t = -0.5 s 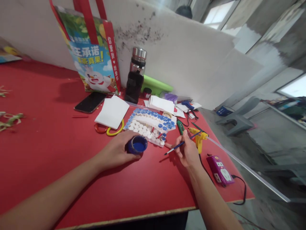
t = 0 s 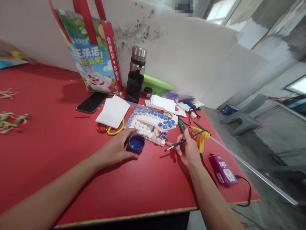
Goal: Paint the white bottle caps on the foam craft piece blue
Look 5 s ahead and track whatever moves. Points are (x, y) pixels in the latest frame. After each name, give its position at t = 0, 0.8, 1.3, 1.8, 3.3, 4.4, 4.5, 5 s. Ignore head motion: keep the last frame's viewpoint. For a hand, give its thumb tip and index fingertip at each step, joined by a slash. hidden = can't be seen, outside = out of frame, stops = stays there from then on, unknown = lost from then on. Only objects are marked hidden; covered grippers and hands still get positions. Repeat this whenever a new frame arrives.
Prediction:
stack of white foam sheets: (113, 112) (116, 111) (111, 105) (113, 111) (111, 109) (161, 98) stops
red and yellow scissors: (110, 128) (110, 128) (110, 128) (110, 128) (110, 128) (110, 128) (110, 128) (115, 122)
left hand: (138, 155)/(138, 131) (117, 115)/(107, 104) (112, 94)/(110, 94) (118, 110)/(107, 108) (114, 107)/(107, 107) (153, 89)/(158, 82) (140, 92)/(142, 86) (110, 126)/(112, 122)

